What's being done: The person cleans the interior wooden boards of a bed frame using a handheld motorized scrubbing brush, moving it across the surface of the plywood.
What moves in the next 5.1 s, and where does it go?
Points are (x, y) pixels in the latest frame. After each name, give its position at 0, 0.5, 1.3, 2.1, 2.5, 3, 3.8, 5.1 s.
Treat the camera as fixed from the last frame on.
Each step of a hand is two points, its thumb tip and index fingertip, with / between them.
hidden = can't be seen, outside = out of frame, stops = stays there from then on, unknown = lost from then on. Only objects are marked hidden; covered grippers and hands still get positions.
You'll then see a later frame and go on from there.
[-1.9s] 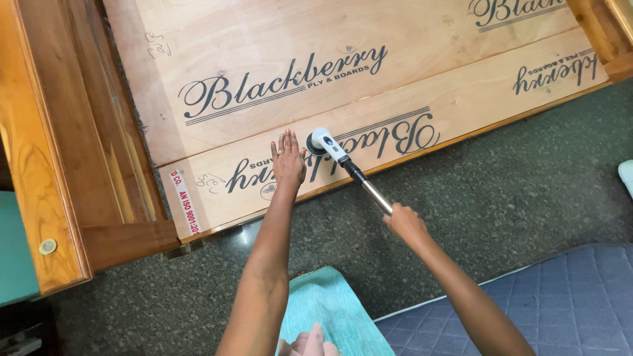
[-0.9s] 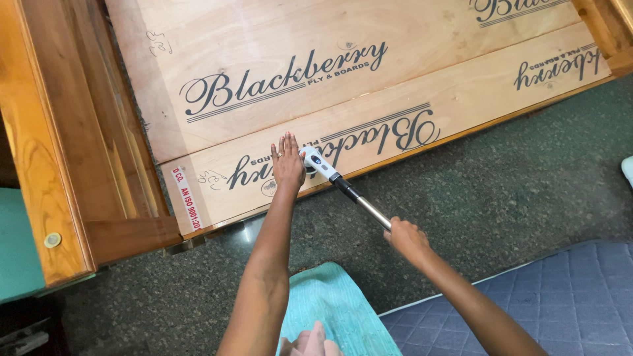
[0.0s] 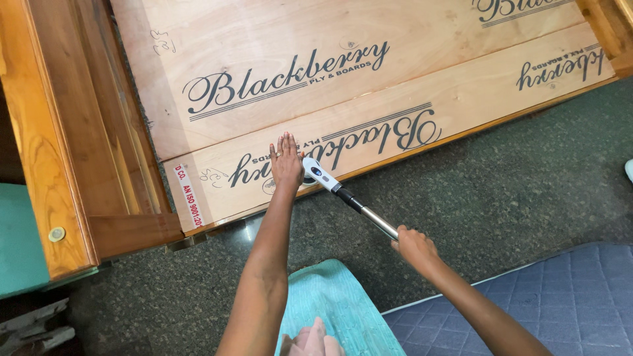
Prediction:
white electric scrubbing brush with metal handle: (352, 203) (356, 200) (370, 189) (373, 164) (376, 158) (383, 179) (393, 190) (391, 140)
left hand: (302, 152)/(289, 134) (300, 153)/(287, 135) (300, 150)/(288, 133) (301, 144)/(288, 126) (299, 139)/(285, 121) (305, 139)/(291, 120) (306, 139)/(295, 120) (309, 114)/(297, 96)
right hand: (394, 242)/(402, 238) (399, 244)/(410, 239) (405, 235)/(415, 233) (399, 206)/(408, 206) (400, 199)/(409, 198) (410, 224)/(419, 224) (420, 239)/(430, 240) (413, 183)/(421, 186)

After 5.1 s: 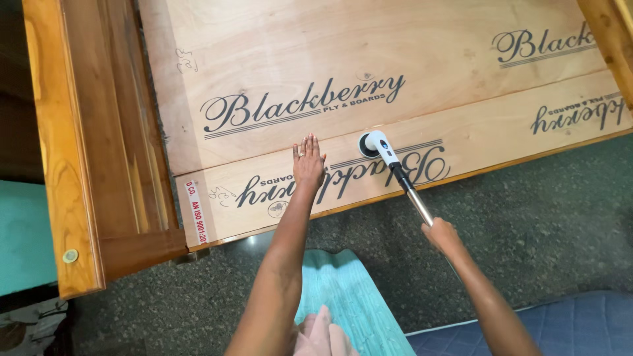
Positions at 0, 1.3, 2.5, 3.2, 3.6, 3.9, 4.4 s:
white electric scrubbing brush with metal handle: (404, 181) (384, 131) (372, 94) (364, 76) (353, 66) (347, 54) (350, 38)
left hand: (324, 155)/(314, 137) (319, 120)/(305, 105) (305, 71)/(292, 56) (298, 52)/(285, 37) (294, 42)/(279, 28) (291, 35)/(275, 22) (288, 31)/(272, 17)
right hand: (424, 226)/(432, 228) (411, 166)/(414, 166) (395, 129)/(402, 130) (385, 109)/(392, 113) (380, 98)/(387, 100) (374, 83)/(381, 86) (373, 68)/(378, 73)

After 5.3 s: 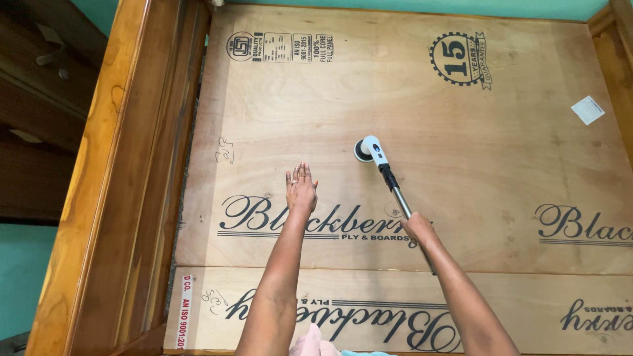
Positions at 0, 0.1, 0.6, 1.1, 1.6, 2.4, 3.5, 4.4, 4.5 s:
white electric scrubbing brush with metal handle: (392, 182) (391, 180) (387, 172) (379, 166) (377, 169) (369, 161) (388, 144) (377, 132) (376, 128)
left hand: (316, 181)/(305, 164) (316, 181)/(305, 165) (317, 180)/(306, 164) (317, 179)/(306, 163) (317, 179)/(306, 163) (312, 183)/(301, 168) (317, 183)/(307, 169) (319, 175)/(310, 159) (321, 167)/(312, 151)
right hand: (401, 220)/(409, 229) (401, 218)/(409, 228) (395, 207)/(406, 219) (391, 201)/(399, 210) (389, 204)/(399, 215) (382, 196)/(391, 205) (396, 176)/(404, 188) (386, 164)/(394, 174) (386, 160)/(394, 170)

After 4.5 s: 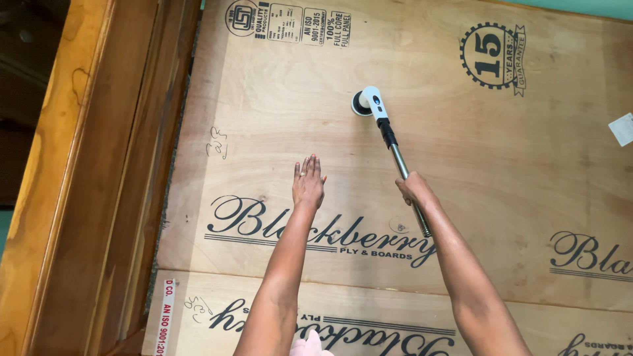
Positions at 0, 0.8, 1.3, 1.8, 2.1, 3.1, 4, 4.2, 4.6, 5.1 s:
white electric scrubbing brush with metal handle: (392, 141) (395, 110) (401, 101) (396, 83) (396, 79) (386, 70) (408, 53) (398, 40) (386, 16) outside
left hand: (325, 176)/(316, 157) (330, 161)/(324, 142) (332, 157)/(326, 139) (338, 154)/(332, 136) (364, 141)/(359, 121) (399, 122)/(371, 112) (359, 100)/(350, 77) (348, 89)/(346, 63) (339, 96)/(338, 70) (330, 116)/(326, 93)
right hand: (399, 179)/(405, 192) (401, 150)/(408, 162) (406, 138)/(413, 150) (401, 121)/(408, 133) (399, 115)/(404, 125) (381, 113)/(388, 120) (423, 88)/(427, 102) (417, 70)/(423, 84) (409, 45)/(413, 58) (407, 23)/(413, 39)

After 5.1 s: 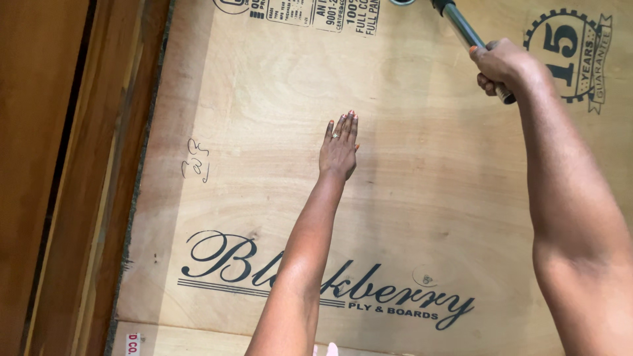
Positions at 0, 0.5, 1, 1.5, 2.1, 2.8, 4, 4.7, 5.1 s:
white electric scrubbing brush with metal handle: (453, 14) (470, 13) (497, 13) (521, 20) (498, 57) (484, 72) (486, 110) (474, 132) (468, 146)
left hand: (358, 144)/(355, 117) (351, 146)/(347, 119) (346, 141)/(342, 114) (360, 140)/(358, 112) (365, 146)/(362, 118) (363, 150)/(360, 122) (369, 175)/(365, 148) (371, 187)/(368, 159) (370, 194)/(366, 166)
right hand: (474, 51)/(479, 70) (470, 7)/(473, 32) (512, 8)/(507, 26) (535, 44)/(538, 68) (510, 89)/(514, 111) (492, 109)/(496, 129) (492, 148)/(495, 169) (476, 170)/(479, 188) (472, 185)/(476, 203)

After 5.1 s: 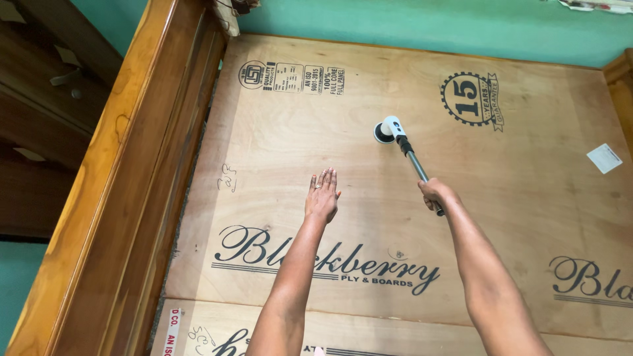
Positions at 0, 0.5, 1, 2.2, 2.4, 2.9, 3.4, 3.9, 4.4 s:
white electric scrubbing brush with metal handle: (408, 151) (404, 164) (401, 177) (402, 211) (399, 217) (402, 228) (402, 232) (401, 243) (399, 259)
left hand: (339, 192)/(333, 170) (341, 197)/(335, 176) (344, 207)/(338, 185) (344, 234)/(338, 210) (343, 241)/(337, 217) (351, 253)/(345, 228) (354, 260)/(347, 235) (354, 274)/(347, 249) (351, 286)/(345, 260)
right hand: (419, 181)/(426, 195) (415, 196)/(422, 211) (414, 210)/(422, 226) (412, 247)/(417, 264) (409, 254)/(416, 272) (412, 266)/(419, 284) (413, 272)/(419, 288) (412, 283)/(420, 302) (406, 299)/(413, 316)

